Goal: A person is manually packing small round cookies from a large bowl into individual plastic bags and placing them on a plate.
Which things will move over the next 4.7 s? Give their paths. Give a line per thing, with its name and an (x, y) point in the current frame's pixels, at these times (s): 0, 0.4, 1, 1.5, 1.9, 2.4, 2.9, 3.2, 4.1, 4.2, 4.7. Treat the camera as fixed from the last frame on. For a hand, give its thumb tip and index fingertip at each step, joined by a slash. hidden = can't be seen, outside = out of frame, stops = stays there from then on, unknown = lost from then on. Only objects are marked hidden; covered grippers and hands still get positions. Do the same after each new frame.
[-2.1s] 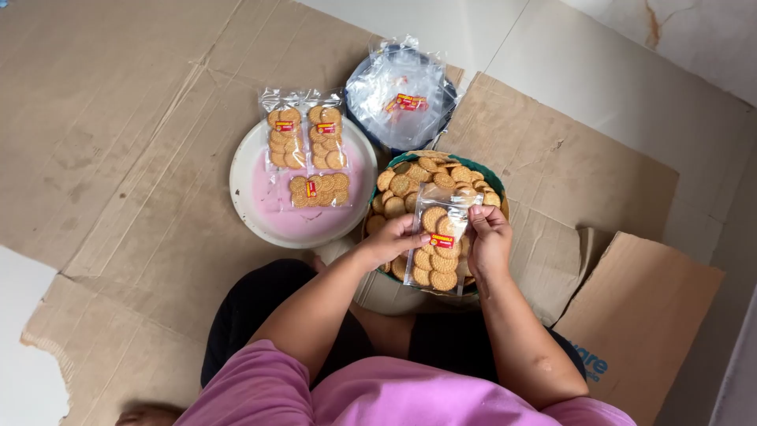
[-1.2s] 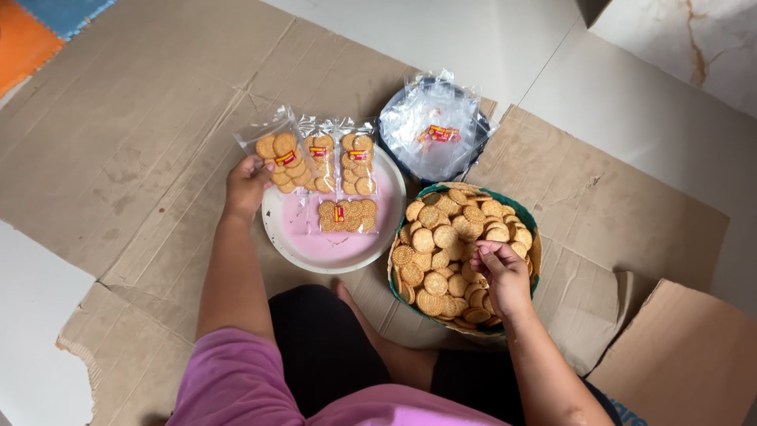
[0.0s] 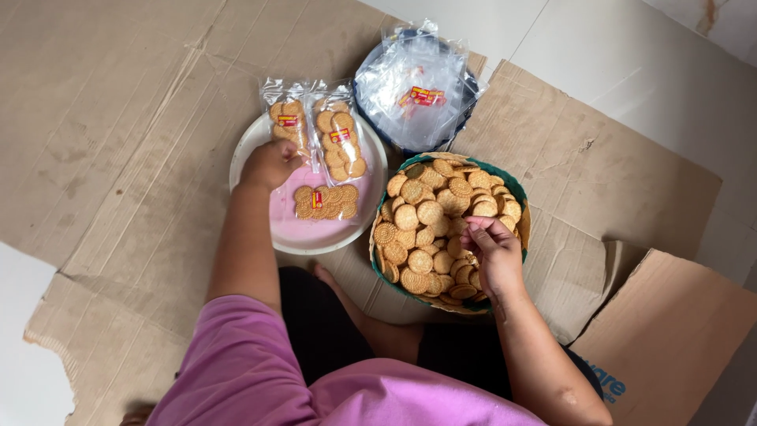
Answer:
clear bag filled with cookies: (323, 201) (324, 205) (319, 209) (335, 188) (349, 176) (359, 171) (355, 189) (361, 190) stops
clear plastic bag with red label: hidden hidden hidden hidden hidden hidden hidden hidden (422, 76) (418, 78) (396, 69)
left hand: (304, 162)/(295, 154) (299, 221)/(272, 188) (278, 185)/(284, 183) (320, 157)/(259, 142) (355, 209)/(313, 150) (361, 171)/(307, 129) (353, 171)/(310, 137) (365, 149)/(360, 129) (407, 124)/(391, 75) (399, 117)/(377, 77) (380, 99)/(373, 93)
right hand: (473, 224)/(468, 220) (474, 227)/(470, 224) (470, 227)/(466, 224) (469, 228)/(465, 224) (460, 229)/(455, 225) (458, 229)/(453, 227) (456, 232)/(452, 228) (457, 232)/(451, 229) (455, 231)/(450, 227) (457, 229)/(451, 226) (458, 224)/(453, 224)

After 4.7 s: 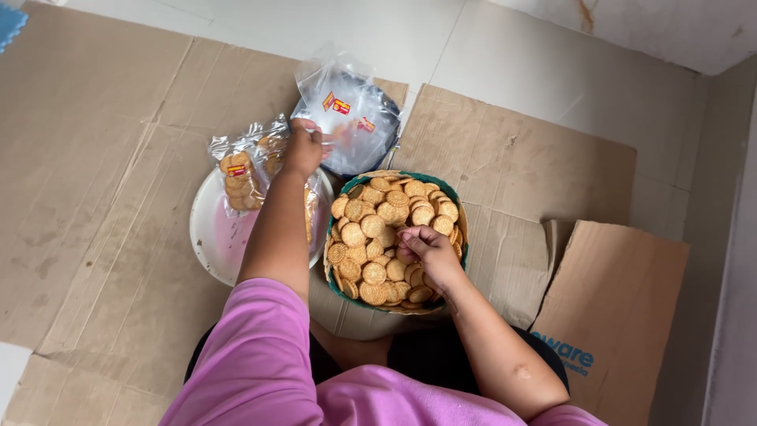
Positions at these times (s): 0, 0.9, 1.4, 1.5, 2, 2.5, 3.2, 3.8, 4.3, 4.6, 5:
clear plastic bag with red label: (332, 102) (408, 211) (378, 258) (379, 266) (380, 283) (384, 288) (387, 295) (385, 298) (391, 310) (401, 304) (400, 300)
left hand: (322, 130)/(316, 127) (376, 241)/(372, 243) (326, 220)/(391, 217) (328, 223)/(392, 216) (359, 230)/(418, 233) (384, 252)/(431, 250) (391, 265)/(429, 261) (391, 268)/(427, 266) (381, 255)/(425, 243) (368, 249)/(432, 243) (392, 259)/(428, 261)
right hand: (404, 234)/(401, 235) (410, 240)/(409, 228) (400, 291)/(398, 281) (399, 299)/(396, 290) (424, 266)/(440, 236) (417, 267)/(422, 254) (408, 273)/(410, 265) (439, 286)/(428, 278) (421, 276)/(430, 279) (418, 263)/(426, 265) (421, 282)/(418, 272)

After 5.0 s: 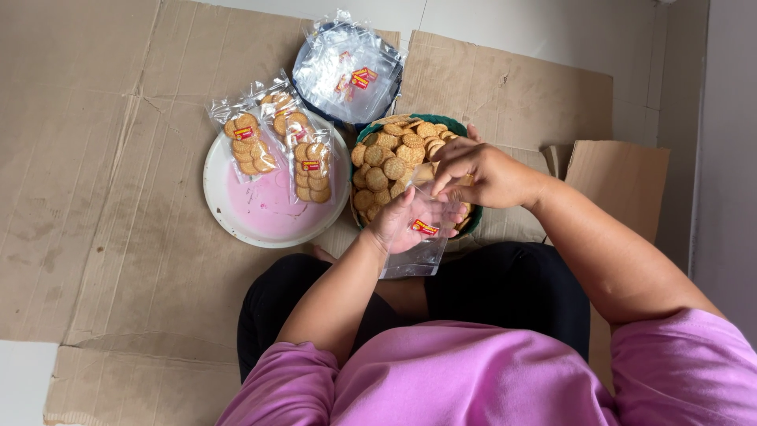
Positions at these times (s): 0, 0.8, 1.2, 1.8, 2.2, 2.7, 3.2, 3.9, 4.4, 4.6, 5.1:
clear plastic bag with red label: (422, 227) (393, 188) (385, 180) (381, 179) (385, 182) (415, 210) (415, 203) (417, 134) (416, 146) (416, 146) (422, 159)
small round cookie: hidden hidden hidden hidden hidden (444, 155) (396, 217) (397, 144) (395, 151) (395, 152) (405, 167)
left hand: (409, 190)/(441, 190) (382, 173)/(409, 146) (363, 164)/(392, 139) (359, 161)/(387, 138) (363, 163)/(394, 145) (396, 188)/(436, 174) (384, 165)/(441, 171) (398, 169)/(394, 149) (392, 167)/(388, 155) (390, 167)/(388, 157) (402, 173)/(397, 159)
right hand: (443, 204)/(438, 196) (452, 137)/(451, 130) (448, 198)/(453, 195) (413, 222)/(410, 210) (421, 201)/(417, 195) (449, 156)/(461, 145) (440, 173)/(452, 168) (496, 130)/(491, 133) (398, 233)/(388, 228) (413, 226)/(405, 213) (504, 125)/(516, 118)

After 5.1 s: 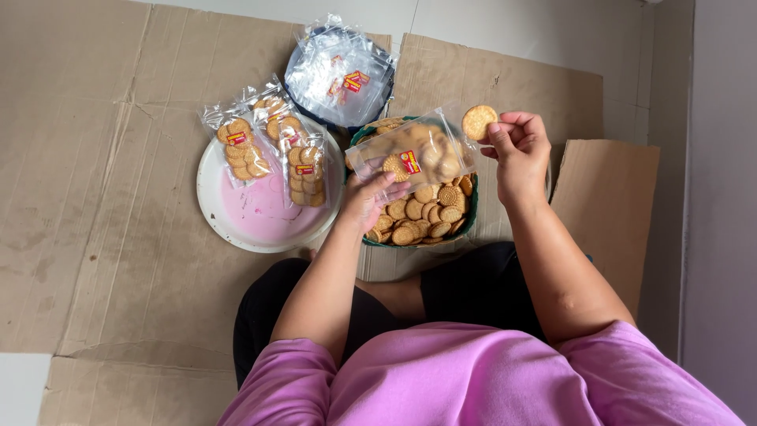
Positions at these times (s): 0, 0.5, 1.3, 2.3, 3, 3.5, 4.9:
clear plastic bag with red label: (413, 159) (414, 161) (415, 166) (409, 160) (421, 167) (421, 169) (428, 175)
small round cookie: (479, 122) (480, 127) (482, 141) (423, 162) (427, 174) (420, 177) (421, 181)
left hand: (393, 173)/(388, 159) (399, 179)/(391, 157) (398, 185)/(393, 160) (398, 174)/(390, 165) (407, 175)/(400, 171) (400, 174)/(400, 171) (404, 176)/(407, 173)
right hand: (494, 124)/(506, 117) (495, 126)/(504, 119) (489, 154)/(498, 129) (473, 163)/(464, 154) (440, 193)/(443, 177) (440, 193)/(439, 179) (434, 190)/(434, 173)

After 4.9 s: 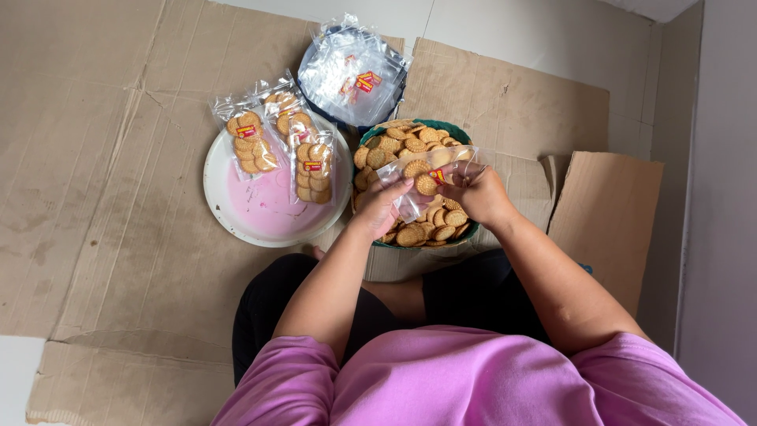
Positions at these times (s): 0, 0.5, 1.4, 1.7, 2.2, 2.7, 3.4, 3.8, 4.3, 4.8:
clear plastic bag with red label: (434, 179) (427, 186) (427, 189) (427, 186) (427, 193) (430, 186) (428, 177) (404, 148) (408, 156) (399, 151)
small round cookie: (416, 170) (407, 177) (403, 179) (397, 177) (396, 181) (391, 181) (389, 175) (366, 160) (369, 165) (359, 163)
small round cookie: (427, 185) (414, 194) (406, 201) (403, 198) (401, 206) (400, 201) (398, 196) (379, 178) (381, 184) (372, 181)
left hand: (410, 179)/(413, 177) (406, 173)/(410, 166) (396, 168)/(410, 169) (399, 171)/(405, 163) (412, 185)/(414, 165) (409, 184)/(405, 167) (406, 185)/(405, 163) (377, 162)/(375, 145) (381, 169)/(379, 150) (370, 167)/(369, 148)
right hand: (439, 193)/(440, 177) (435, 202)/(433, 190) (430, 206)/(430, 204) (428, 204)/(421, 190) (430, 218)/(423, 209) (452, 178)/(442, 188) (462, 170)/(458, 171) (495, 145)/(492, 146) (412, 237)/(403, 228) (440, 205)/(433, 197)

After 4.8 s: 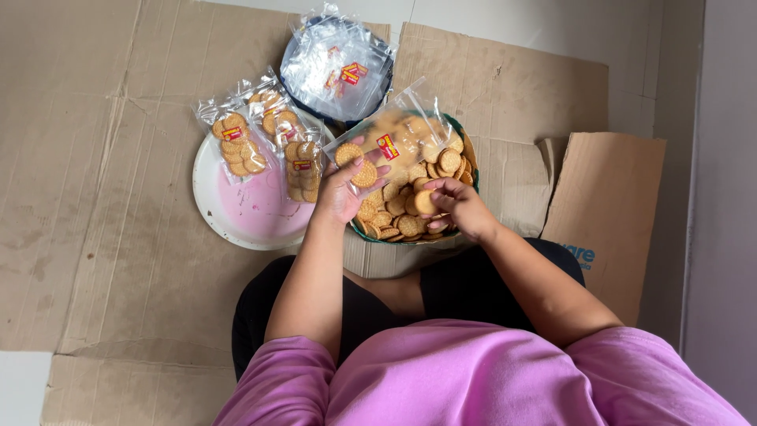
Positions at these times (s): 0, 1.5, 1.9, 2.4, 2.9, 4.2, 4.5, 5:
clear plastic bag with red label: (389, 142) (410, 177) (416, 185) (423, 192) (429, 193) (426, 181) (428, 181) (422, 178)
small round cookie: (349, 156) (370, 169) (376, 171) (387, 177) (393, 179) (395, 178) (393, 178) (387, 174)
small round cookie: (363, 174) (375, 189) (378, 194) (387, 200) (394, 203) (407, 200) (404, 201) (399, 196)
small round cookie: (427, 201) (447, 180) (438, 186) (411, 200) (422, 197) (420, 173) (417, 174) (411, 169)
left hand: (359, 160)/(358, 140) (381, 176)/(385, 156) (386, 181)/(392, 162) (399, 191)/(400, 169) (411, 196)/(409, 172) (418, 190)/(417, 176) (412, 182)/(414, 177) (411, 183)/(405, 169)
right hand: (434, 195)/(427, 187) (470, 179)/(463, 163) (470, 208)/(463, 190) (450, 220)/(436, 202) (427, 218)/(433, 184) (428, 185)/(431, 160) (429, 187)/(429, 166) (431, 188)/(424, 160)

